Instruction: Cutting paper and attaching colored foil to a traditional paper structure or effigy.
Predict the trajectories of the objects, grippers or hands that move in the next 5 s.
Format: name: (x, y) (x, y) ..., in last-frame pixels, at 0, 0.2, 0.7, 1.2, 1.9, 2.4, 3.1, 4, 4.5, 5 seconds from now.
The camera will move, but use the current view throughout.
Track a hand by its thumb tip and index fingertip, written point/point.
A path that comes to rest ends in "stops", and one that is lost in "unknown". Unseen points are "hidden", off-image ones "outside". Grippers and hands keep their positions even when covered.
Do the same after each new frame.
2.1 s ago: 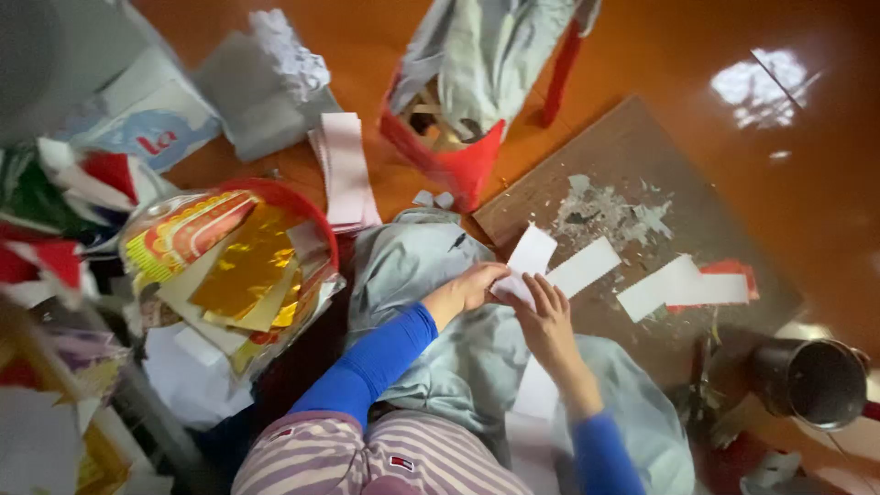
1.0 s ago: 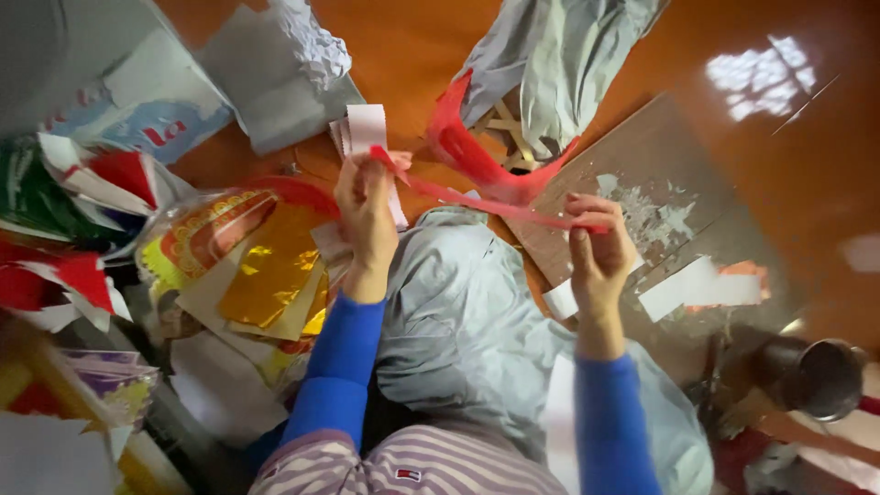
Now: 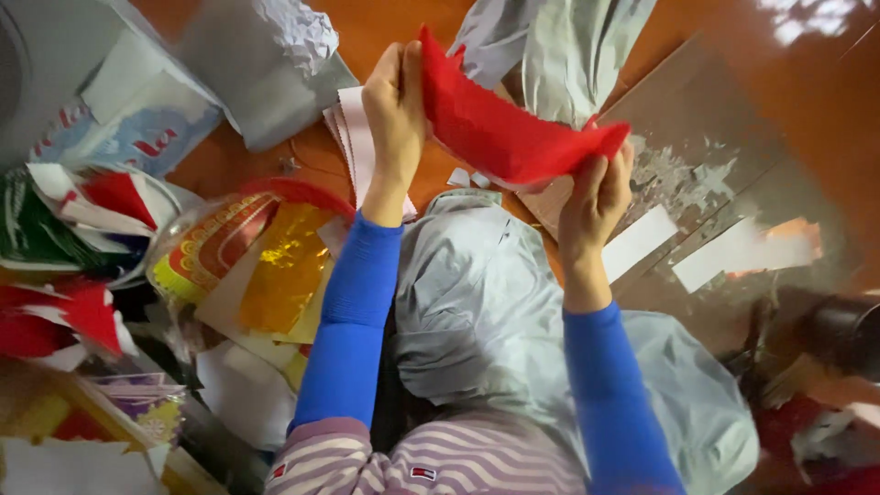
red serrated paper strip with white back: (512, 138) (534, 118) (538, 114) (541, 115) (518, 115) (524, 116) (486, 88) stops
red serrated paper strip with white back: (638, 242) (638, 242) (638, 242) (638, 242) (638, 242) (638, 242) (638, 242) (652, 247) (620, 238) (603, 215)
thin glue brush: hidden hidden hidden hidden hidden hidden hidden outside (784, 334) (631, 228)
left hand: (417, 47)/(418, 82) (430, 48)/(427, 82) (439, 22)/(443, 56) (461, 23)/(449, 41) (453, 24)/(457, 8) (418, 56)/(436, 16) (418, 126)/(419, 122) (594, 274)/(586, 255) (573, 253)/(570, 248) (571, 236)/(562, 233)
right hand: (600, 153)/(591, 135) (631, 121)/(616, 110) (630, 128)/(618, 113) (629, 116)/(609, 113) (618, 110)/(623, 77) (596, 148)/(635, 104) (587, 215)/(590, 205) (858, 355)/outside (812, 359)/(820, 350) (631, 276)/(634, 252)

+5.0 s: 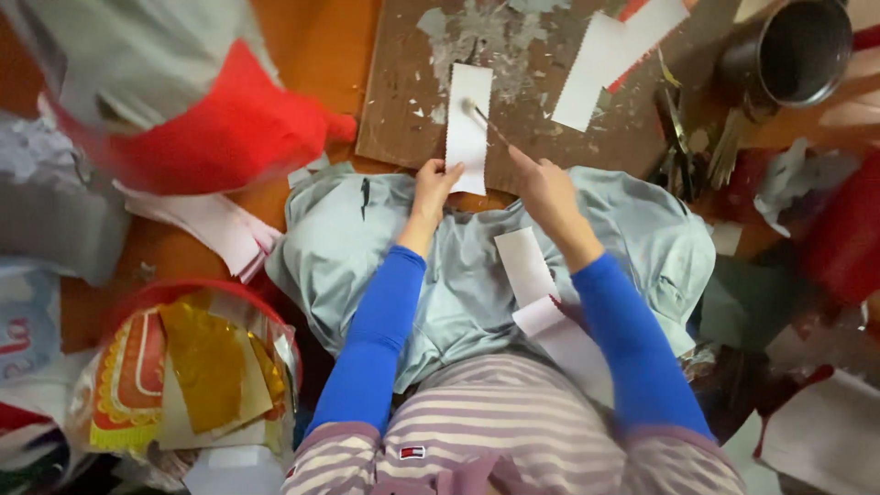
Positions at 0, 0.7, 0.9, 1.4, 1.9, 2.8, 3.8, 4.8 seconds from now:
red serrated paper strip with white back: (467, 128) (463, 143) (460, 143) (462, 136) (461, 137) (438, 158) (50, 114) (84, 63)
thin glue brush: (491, 127) (478, 218) (482, 229) (465, 108) (467, 103) hidden hidden hidden
left hand: (460, 164)/(455, 165) (454, 172)/(466, 173) (451, 174)/(464, 174) (450, 175)/(465, 174) (452, 179)/(470, 172) (428, 170)/(451, 174) outside/(0, 155) (25, 39)/(48, 82)
right hand: (522, 169)/(509, 146) (508, 263)/(499, 245) (510, 273)/(504, 256) (480, 146)/(479, 134) (488, 149)/(484, 126) (454, 188)/(449, 180) (271, 23)/(271, 43) (236, 36)/(250, 45)

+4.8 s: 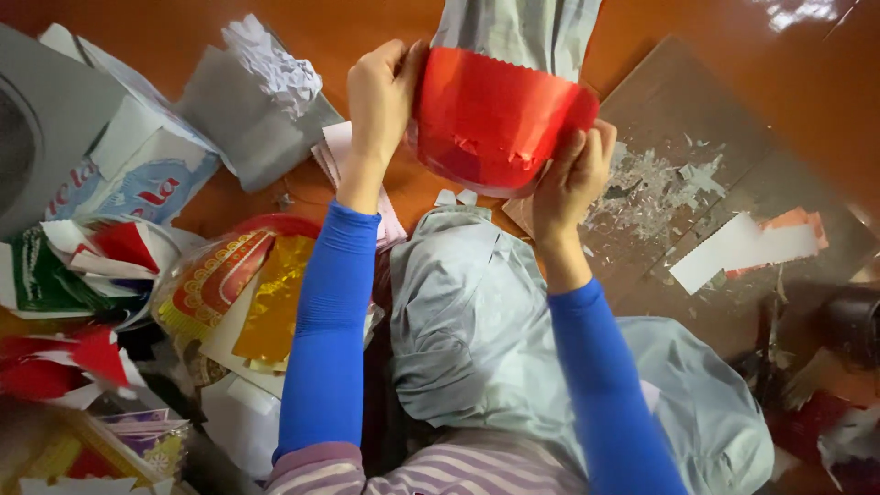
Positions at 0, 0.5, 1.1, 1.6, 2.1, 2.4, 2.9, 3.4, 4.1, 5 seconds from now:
red serrated paper strip with white back: (498, 99) (486, 104) (484, 125) (503, 141) (497, 140) (502, 141) (494, 142) (507, 128) (480, 126) (478, 124)
red and grey paper horse effigy: (509, 62) (509, 62) (509, 62) (509, 62) (509, 62) (509, 62) (509, 62) (479, 121) (468, 149) (463, 147)
left hand: (420, 41)/(400, 71) (428, 48)/(405, 74) (375, 49)/(370, 89) (385, 58)/(372, 99) (403, 68)/(382, 98) (409, 70)/(392, 95) (403, 79)/(428, 68) (390, 109)/(407, 71) (421, 169)/(412, 135) (416, 173)/(410, 142)
right hand: (577, 128)/(567, 134) (571, 145)/(561, 140) (586, 154)/(571, 151) (589, 158)/(570, 155) (563, 158)/(550, 154) (557, 160)/(544, 154) (549, 156)/(555, 119) (549, 171)/(564, 117) (486, 203)/(498, 184) (485, 189)/(487, 175)

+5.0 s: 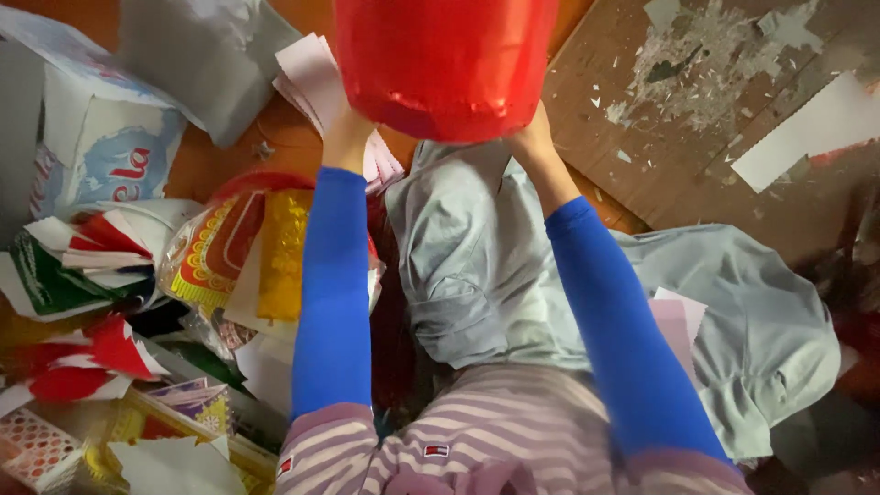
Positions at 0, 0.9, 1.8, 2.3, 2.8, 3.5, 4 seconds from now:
red serrated paper strip with white back: (443, 25) (378, 117) stops
red and grey paper horse effigy: (443, 55) (416, 117) stops
long folded white and red paper strip: (677, 327) (677, 327) (665, 413) (618, 420) stops
white-backed red paper strip: hidden hidden hidden hidden hidden (312, 144) (470, 386)
left hand: (404, 92)/(390, 52) (501, 247)/(498, 223) (572, 391)/(582, 381) (442, 260)/(447, 251) unknown
right hand: (489, 102)/(491, 82) (626, 345)/(635, 316) (648, 412)/(656, 408) (693, 398)/(705, 378) (761, 365)/(763, 362) (762, 358)/(754, 365) (500, 371)/(510, 319)

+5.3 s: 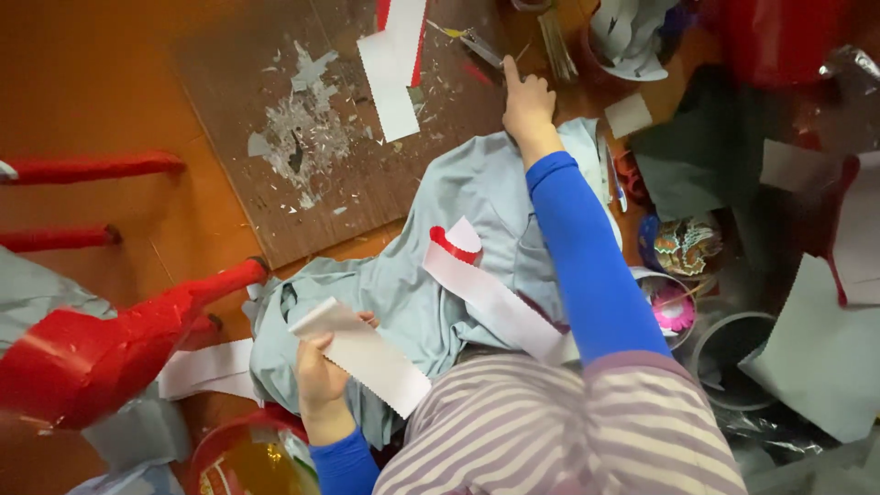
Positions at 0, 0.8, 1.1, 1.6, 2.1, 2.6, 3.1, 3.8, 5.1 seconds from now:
black-handled pinking shears: (492, 58) (403, 333) (397, 338) (401, 340) (394, 338) (385, 271) (395, 375) (409, 323) (413, 282)
white-backed red paper strip: (362, 355) (288, 329) (282, 340) (290, 343) (307, 345) (318, 339) (331, 319) (311, 358) (333, 325)
left hand: (326, 334)/(338, 315) (287, 340)/(242, 304) (288, 353)/(238, 313) (295, 358)/(252, 317) (304, 366)/(285, 319) (328, 353)/(296, 316) (303, 328)/(342, 305) (289, 343)/(310, 330) (336, 331)/(344, 321)
right hand: (516, 104)/(510, 53) (444, 391)/(389, 339) (433, 393)/(382, 344) (431, 389)/(384, 352) (415, 383)/(384, 357) (375, 363)/(345, 294) (385, 369)/(349, 369) (419, 391)/(376, 350) (407, 326)/(386, 302)

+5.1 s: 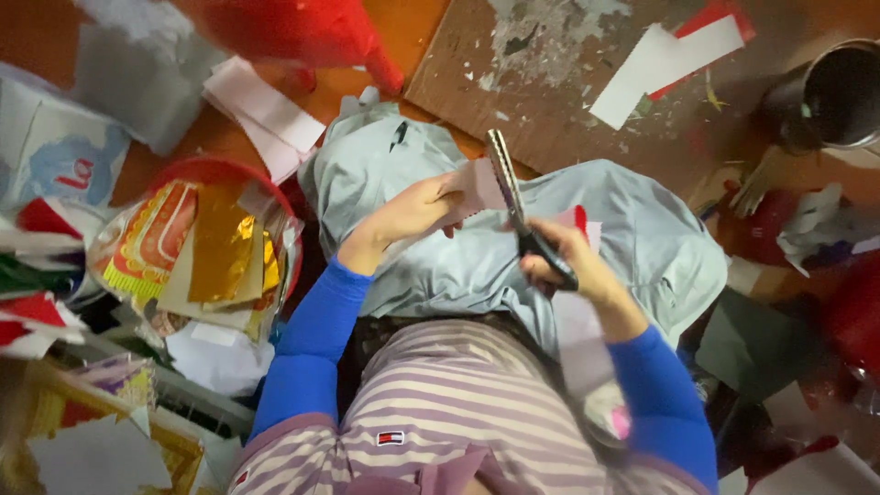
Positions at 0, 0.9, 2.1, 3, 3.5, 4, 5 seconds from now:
thin glue brush: hidden hidden hidden (500, 189) (523, 77) (556, 69) outside
black-handled pinking shears: (523, 227) (723, 169) stops
white-backed red paper strip: (465, 195) (554, 167) (559, 97) (550, 100) (554, 83) (553, 95) (532, 97)
white-backed red paper strip: hidden hidden (517, 88) (511, 98) (510, 95) (511, 97) (485, 68)
left hand: (464, 203)/(473, 202) (555, 172)/(565, 158) (502, 131)/(508, 127) (499, 136)/(509, 137) (495, 136)/(505, 133) (495, 142)/(507, 138) (448, 92)/(443, 88)
right hand: (526, 258)/(517, 223) (609, 120)/(605, 108) (651, 160)/(644, 144) (530, 238)/(529, 220) (544, 151)/(540, 112) (569, 123)/(571, 95) (679, 165)/(695, 130)

